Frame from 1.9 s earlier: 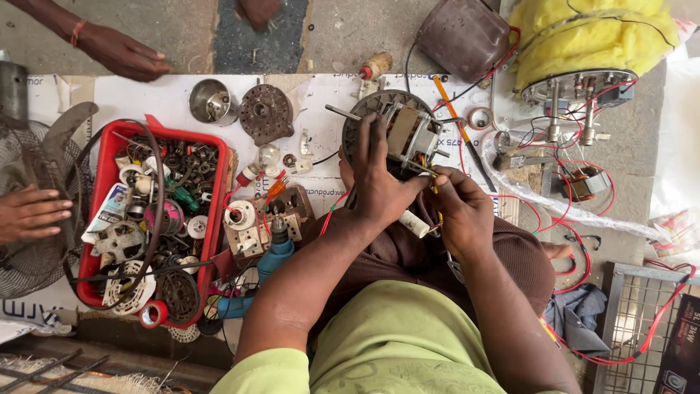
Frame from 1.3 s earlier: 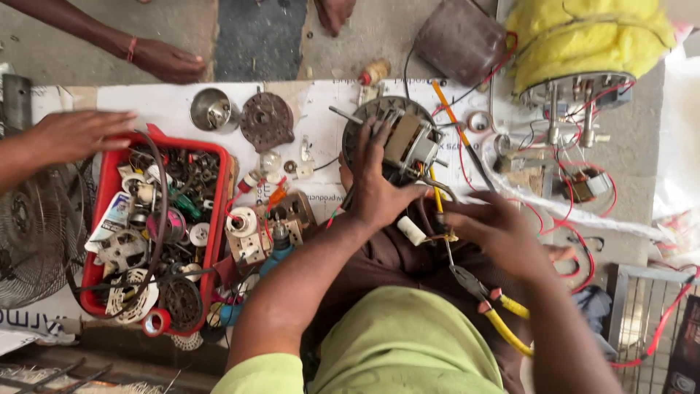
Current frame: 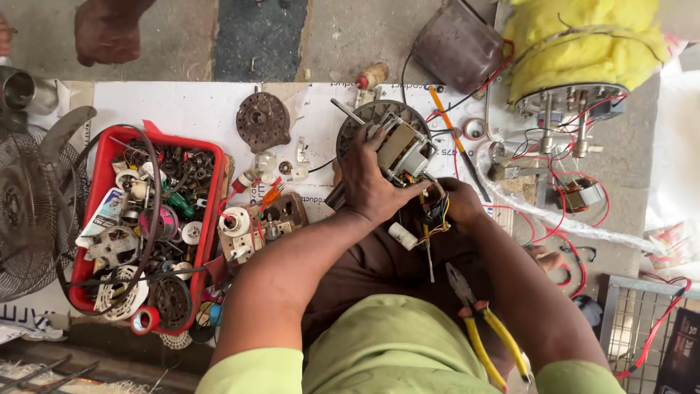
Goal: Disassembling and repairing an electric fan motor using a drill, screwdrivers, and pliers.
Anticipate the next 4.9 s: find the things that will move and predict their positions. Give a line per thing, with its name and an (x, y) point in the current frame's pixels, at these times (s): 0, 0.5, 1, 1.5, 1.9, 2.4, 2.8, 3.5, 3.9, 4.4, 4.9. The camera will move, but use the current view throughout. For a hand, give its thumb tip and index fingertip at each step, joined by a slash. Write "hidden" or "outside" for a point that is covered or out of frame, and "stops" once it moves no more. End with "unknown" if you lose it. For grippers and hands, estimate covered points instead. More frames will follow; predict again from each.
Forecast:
metal fan motor: (399, 150) (401, 136) (401, 136) (401, 136) (401, 136) (415, 127) stops
blue electric drill: (268, 266) (268, 266) (271, 265) (252, 258) (497, 246) (520, 264) (518, 254) (515, 256) (503, 259) (499, 258) (493, 256)
left hand: (425, 185)/(381, 129) (248, 194)/(245, 195) (295, 247)/(270, 236) (208, 209)/(214, 208) (438, 166)/(436, 198) (449, 127)/(402, 87) (438, 128)/(405, 98) stops
right hand: (431, 190)/(427, 187) (452, 190)/(448, 189) (491, 194)/(487, 190) (377, 350)/(356, 246) (482, 323)/(485, 264) (530, 343)/(506, 292) (523, 337)/(505, 291) (517, 333)/(503, 284) (500, 331)/(493, 283) (488, 322)/(487, 297) (481, 319)/(482, 291)

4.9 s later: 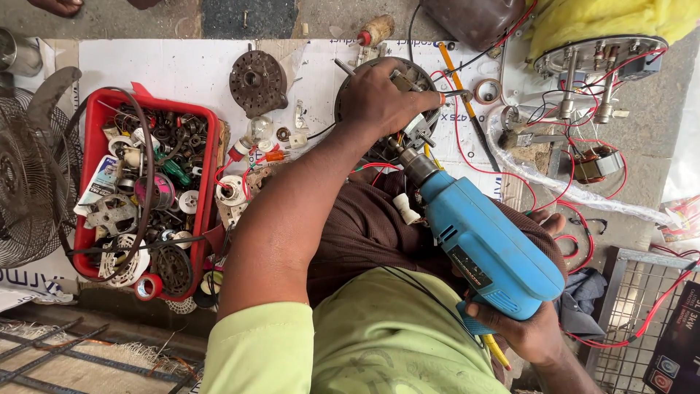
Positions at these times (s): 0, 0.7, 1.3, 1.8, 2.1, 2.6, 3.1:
blue electric drill: (489, 246) (480, 243) (472, 240) (448, 244) (437, 243) (453, 241) (479, 236)
right hand: (472, 312)/(476, 283) (466, 304)/(478, 271) (458, 303)/(471, 273) (447, 305)/(471, 240) (445, 306)/(466, 239) (455, 297)/(476, 238) (487, 317)/(486, 278)

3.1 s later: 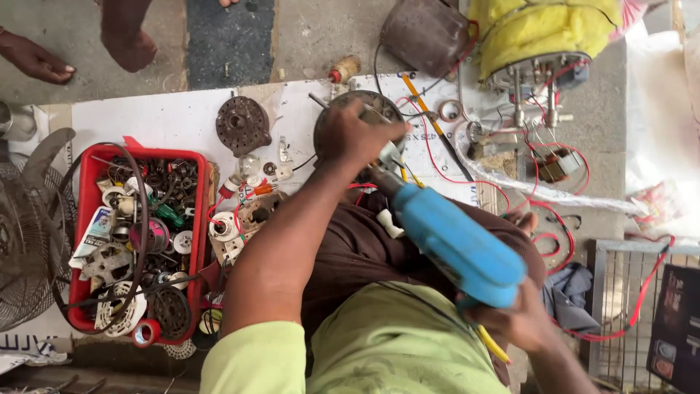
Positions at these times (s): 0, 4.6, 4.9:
metal fan motor: (375, 131) (392, 159) (409, 155)
grey plastic spool: (357, 126) (397, 158) (394, 129)
left hand: (408, 131)/(369, 104) (332, 136)/(337, 140) (352, 128)/(353, 117)

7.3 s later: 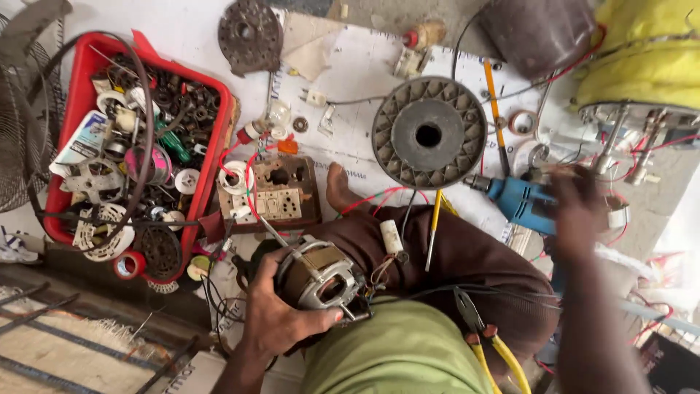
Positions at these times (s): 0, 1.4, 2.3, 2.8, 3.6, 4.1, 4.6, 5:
metal fan motor: (317, 276) (332, 271) (433, 182) (435, 152) (424, 147) (433, 192) (462, 212) (458, 212)
blue electric drill: (533, 204) (514, 183) stops
grey plastic spool: (429, 134) (480, 88) (380, 143) stops
brown perforated motor cover: (249, 35) (249, 35) (249, 35) (249, 35) (249, 35) (257, 37) outside (246, 17)
left hand: (334, 316)/(302, 250) (342, 306)/(304, 244) (438, 220)/(404, 150) (435, 186)/(399, 112) (388, 180)/(366, 119) (291, 58)/(218, 49) (215, 8)/(176, 4) (289, 56)/(227, 50)
right hand: (531, 206)/(547, 175) (588, 91)/(566, 68) (502, 155)/(488, 144) (428, 183)/(444, 134) (425, 150)/(439, 123) (425, 176)/(441, 146) (454, 206)/(460, 175) (448, 206)/(455, 173)

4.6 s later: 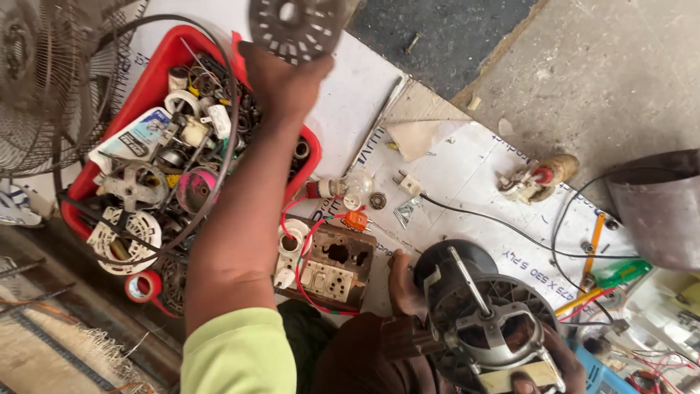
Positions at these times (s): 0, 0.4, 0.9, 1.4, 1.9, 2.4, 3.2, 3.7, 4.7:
metal fan motor: (509, 356) (505, 356) (496, 360) (495, 356) (505, 345) (497, 350) (502, 348) (502, 348) (507, 334)
brown perforated motor cover: (294, 16) (361, 75) (374, 71) stops
light bulb in red and white holder: (350, 186) (350, 186) (352, 184) (355, 182) (357, 181) (333, 163) (266, 133) stops
beige cardboard scrap: (421, 123) (421, 123) (420, 125) (427, 115) (435, 105) stops
left hand: (332, 58)/(288, 34) (383, 115)/(319, 86) (409, 139)/(402, 138) (412, 99)/(406, 90) (377, 165)/(387, 154) (341, 182)/(343, 151) (348, 184)/(345, 175) (365, 245)/(346, 212) (429, 235)/(429, 218)
right hand: (519, 377)/(525, 323) (515, 380)/(522, 322) (515, 380)/(535, 336) (511, 378)/(530, 337) (517, 370)/(536, 330) (512, 372)/(533, 331) (515, 374)/(533, 332) (515, 372)/(534, 335) (516, 363)/(563, 321)

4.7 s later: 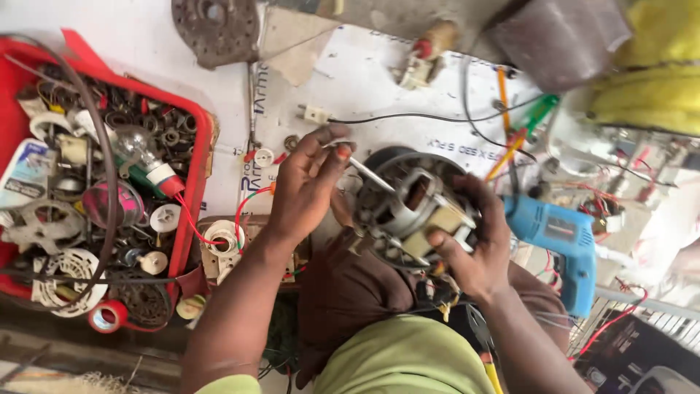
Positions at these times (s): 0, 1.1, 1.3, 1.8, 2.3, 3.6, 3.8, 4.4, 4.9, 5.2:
metal fan motor: (424, 219) (411, 182) (416, 187) (397, 176) (385, 169) (427, 179) (422, 174) (365, 355) (318, 336) (304, 332)
grey plastic spool: (407, 192) (407, 192) (407, 192) (407, 192) (407, 192) (407, 192) (407, 192) (415, 183) (551, 99) (490, 136)
left hand: (325, 161)/(324, 145) (339, 133)/(334, 123) (339, 139)/(342, 119) (317, 131)/(314, 109) (299, 105)/(289, 99) (436, 222)/(422, 134) (429, 213)/(407, 122) outside/(337, 308) (339, 390)/(287, 295) (326, 385)/(274, 291)
right hand: (433, 239)/(469, 185) (452, 214)/(443, 208) (455, 217)/(447, 201) (446, 212)/(438, 198) (450, 199)/(430, 209) (587, 229)/(589, 223) (604, 247)/(603, 240) (458, 184)/(452, 175) (650, 95)/(629, 82) (548, 146)/(534, 127)

